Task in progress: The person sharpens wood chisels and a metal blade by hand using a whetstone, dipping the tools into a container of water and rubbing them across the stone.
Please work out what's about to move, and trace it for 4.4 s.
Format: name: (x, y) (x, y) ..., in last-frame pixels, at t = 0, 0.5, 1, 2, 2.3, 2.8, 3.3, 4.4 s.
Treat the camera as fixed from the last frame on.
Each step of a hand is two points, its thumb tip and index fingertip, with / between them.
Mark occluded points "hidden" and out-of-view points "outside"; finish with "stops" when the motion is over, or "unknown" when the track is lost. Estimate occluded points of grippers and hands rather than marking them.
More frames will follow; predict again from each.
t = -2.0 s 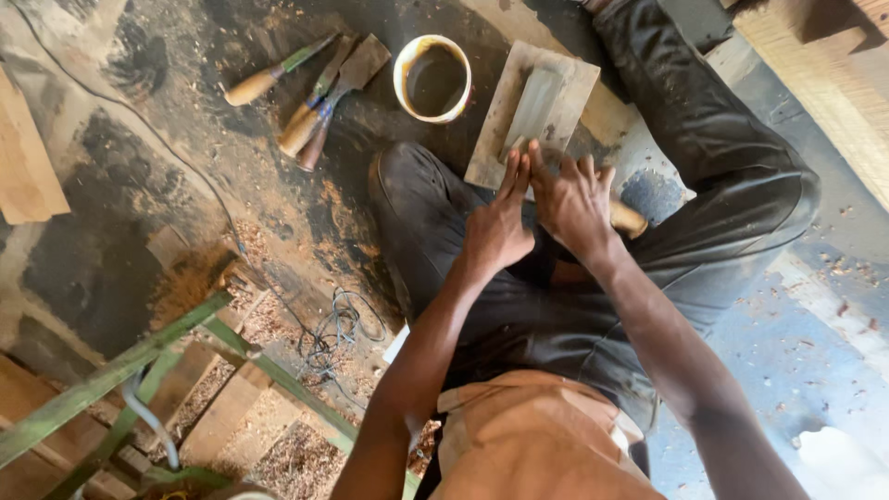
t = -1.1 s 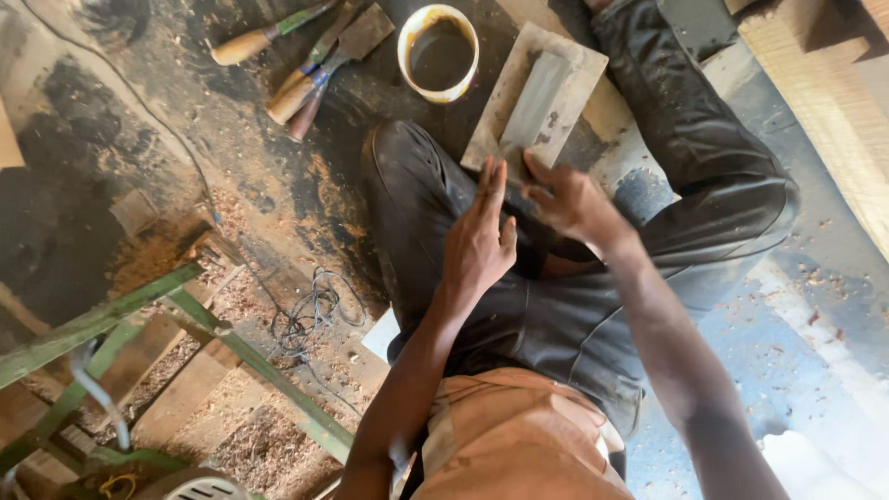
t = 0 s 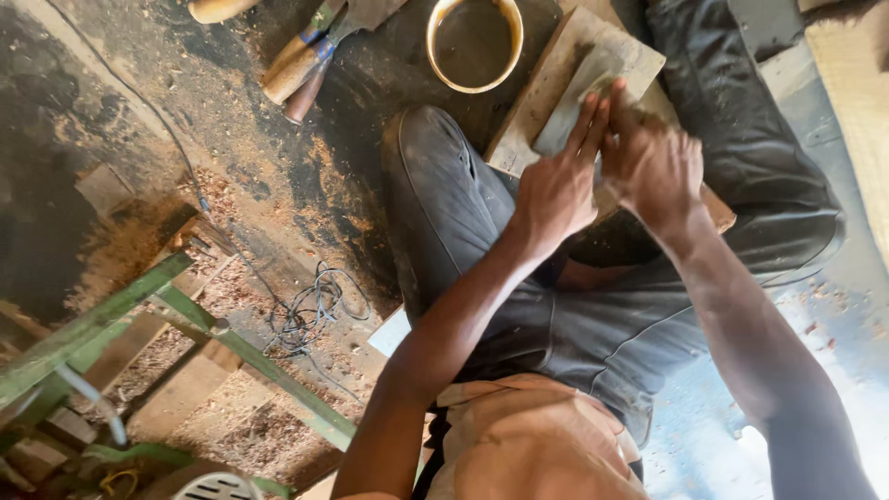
wide chisel with wooden handle: (660, 156) (681, 133) (686, 140) (672, 156) (657, 203) (652, 201) (670, 177) (638, 172)
left hand: (577, 183)/(594, 104) (587, 165)/(610, 82) (597, 156)/(623, 78) (586, 187)/(596, 102) (573, 232)/(584, 146) (576, 234)/(572, 151) (589, 209)/(595, 122) (596, 203)/(595, 134)
right hand: (608, 125)/(619, 76) (622, 100)/(630, 56) (630, 108)/(641, 65) (608, 126)/(613, 89) (601, 200)/(610, 127) (601, 176)/(602, 132) (609, 145)/(610, 108) (610, 136)/(615, 185)

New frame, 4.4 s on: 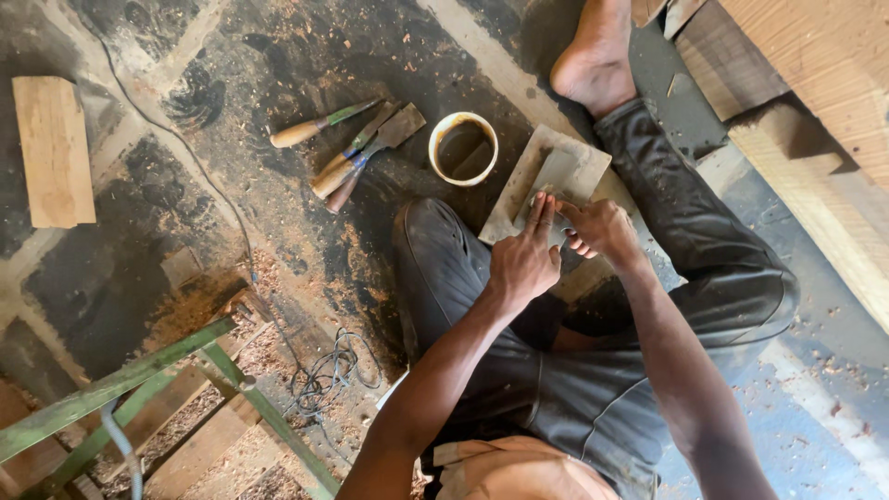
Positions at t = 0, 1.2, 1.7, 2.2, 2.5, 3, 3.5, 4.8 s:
wide chisel with wooden handle: (583, 225) (604, 240) (601, 248) (622, 197) (615, 212) (616, 231) (617, 206) (610, 199)
left hand: (554, 251)/(543, 196) (554, 249)/(552, 190) (556, 257)/(550, 196) (568, 206)/(576, 151) (566, 239)/(562, 173) (568, 246)/(565, 184) (571, 231)/(567, 174) (559, 235)/(553, 167)
right hand: (558, 200)/(571, 239) (565, 226)/(567, 183) (563, 228)/(567, 190) (578, 179)/(581, 141) (568, 202)/(573, 162) (571, 218)/(573, 179) (573, 192)/(576, 155) (568, 186)/(570, 148)

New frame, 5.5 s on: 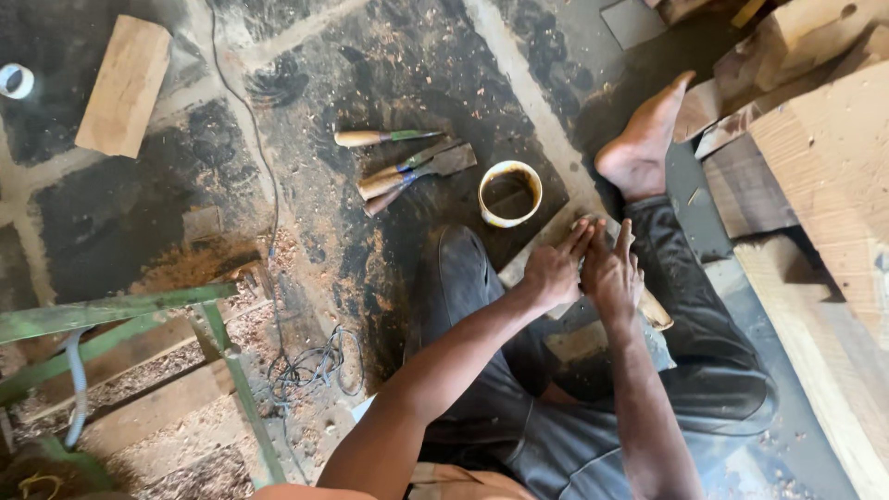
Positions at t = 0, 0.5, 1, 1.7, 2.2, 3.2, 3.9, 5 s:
wide chisel with wooden handle: (624, 274) (619, 282) (598, 344) (604, 333) (626, 280) (598, 317) (622, 303) (600, 330)
left hand: (577, 283)/(587, 230) (581, 305)/(583, 240) (561, 366)/(554, 292) (568, 353)/(571, 280) (578, 304)/(583, 237) (561, 347)/(557, 279) (572, 328)/(571, 261) (563, 346)/(555, 300)
right hand: (590, 249)/(599, 219) (588, 258)/(596, 228) (567, 313)/(574, 282) (573, 301)/(578, 272) (590, 256)/(596, 225) (567, 300)/(571, 266) (585, 283)/(588, 250) (590, 295)/(580, 304)

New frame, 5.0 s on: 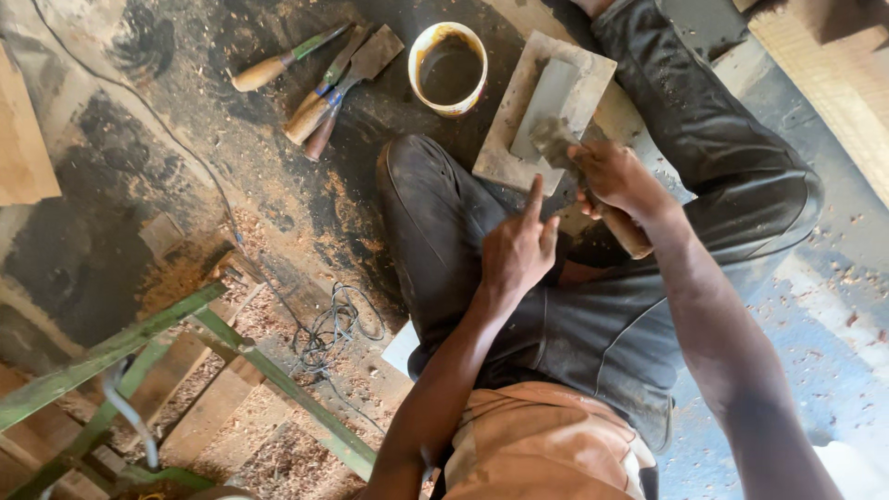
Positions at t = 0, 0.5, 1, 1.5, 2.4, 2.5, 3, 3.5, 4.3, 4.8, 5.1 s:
wide chisel with wooden handle: (594, 189) (585, 183) (579, 181) (599, 149) (586, 191) (583, 207) (602, 194) (612, 172) (602, 181) (592, 204) (624, 132)
left hand: (554, 221)/(534, 173) (554, 203)/(524, 149) (553, 215)/(532, 150) (548, 179)/(556, 110) (553, 222)/(543, 146) (554, 237)/(542, 158) (565, 234)/(548, 150) (575, 208)/(562, 125) (564, 213)/(555, 137) (564, 237)/(541, 156) (574, 166)/(579, 82)
right hand: (575, 152)/(567, 163) (581, 209)/(584, 162) (603, 218)/(601, 182) (613, 171)/(615, 143) (602, 215)/(599, 186) (602, 220)/(601, 192) (615, 214)/(610, 199) (630, 192)/(620, 177) (621, 199)/(608, 182) (609, 221)/(599, 205) (638, 153)/(634, 132)

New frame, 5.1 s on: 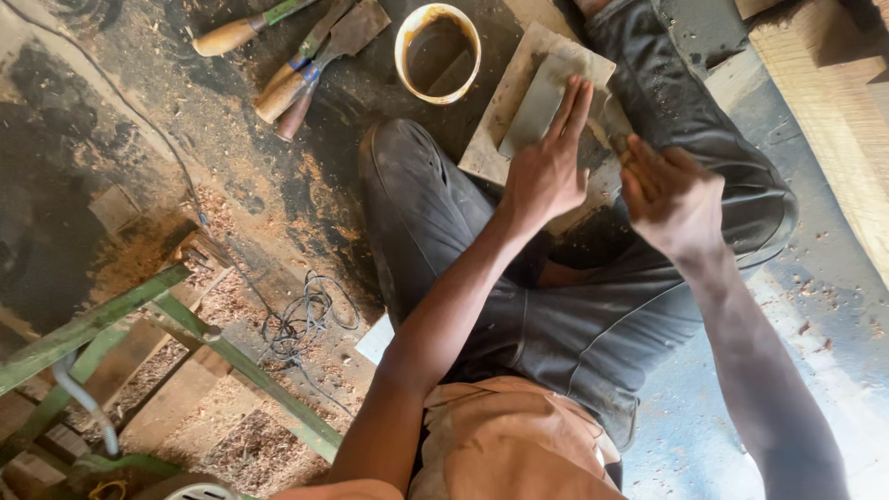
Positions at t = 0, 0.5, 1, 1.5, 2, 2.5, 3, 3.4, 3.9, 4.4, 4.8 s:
wide chisel with wooden handle: (620, 143) (627, 135) (614, 172) (596, 212) (591, 236) (607, 205) (628, 158) (617, 185) (592, 218) (580, 219) (606, 142)
left hand: (566, 172)/(576, 86) (580, 164)/(584, 73) (576, 199)/(570, 116) (565, 241)/(552, 159) (563, 253)/(550, 171) (569, 224)/(558, 145) (585, 184)/(577, 88) (579, 209)/(571, 118) (549, 237)/(545, 158) (541, 242)/(534, 165) (574, 165)/(561, 68)
right hand: (632, 166)/(629, 145) (643, 153)/(641, 125) (628, 194)/(626, 174) (611, 240)/(611, 212) (603, 255)/(604, 233) (624, 228)/(617, 207) (636, 187)/(630, 161) (622, 208)/(624, 179) (599, 248)/(601, 220) (588, 252)/(587, 234) (612, 160)/(615, 131)

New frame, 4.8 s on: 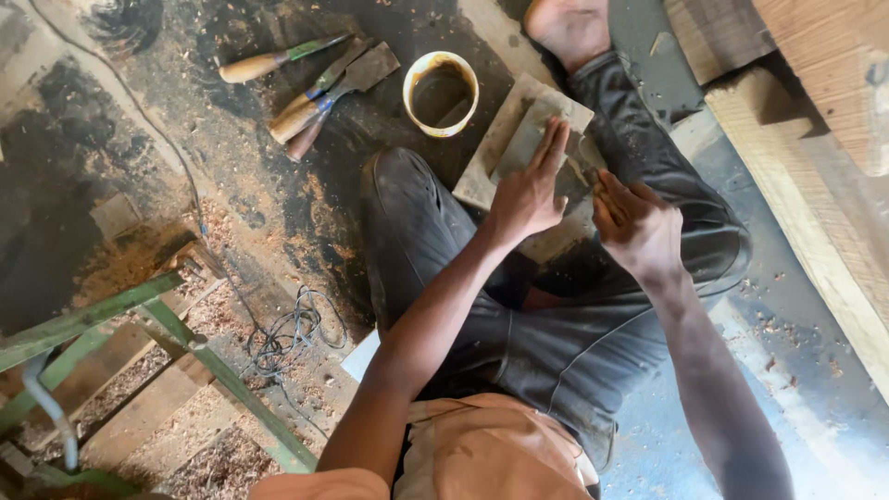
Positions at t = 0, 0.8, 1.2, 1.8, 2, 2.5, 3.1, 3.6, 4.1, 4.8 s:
wide chisel with wooden handle: (593, 182) (558, 243) (591, 170) (594, 171) (567, 240) (586, 208) (584, 211) (580, 202) (587, 194) (574, 172)
left hand: (564, 203)/(555, 120) (526, 262)/(517, 190) (541, 197)/(552, 122) (555, 195)/(553, 120) (540, 260)/(526, 190) (544, 225)/(545, 152) (541, 253)/(534, 188) (536, 225)/(535, 162) (547, 215)/(539, 154) (536, 180)/(535, 128)
right hand: (600, 196)/(602, 171) (567, 258)/(562, 248) (599, 190)/(595, 178) (609, 188)/(607, 167) (583, 250)/(587, 257) (602, 220)/(594, 219) (618, 222)/(592, 223) (601, 222)/(595, 208) (553, 196)/(556, 147) (534, 159)/(535, 129)

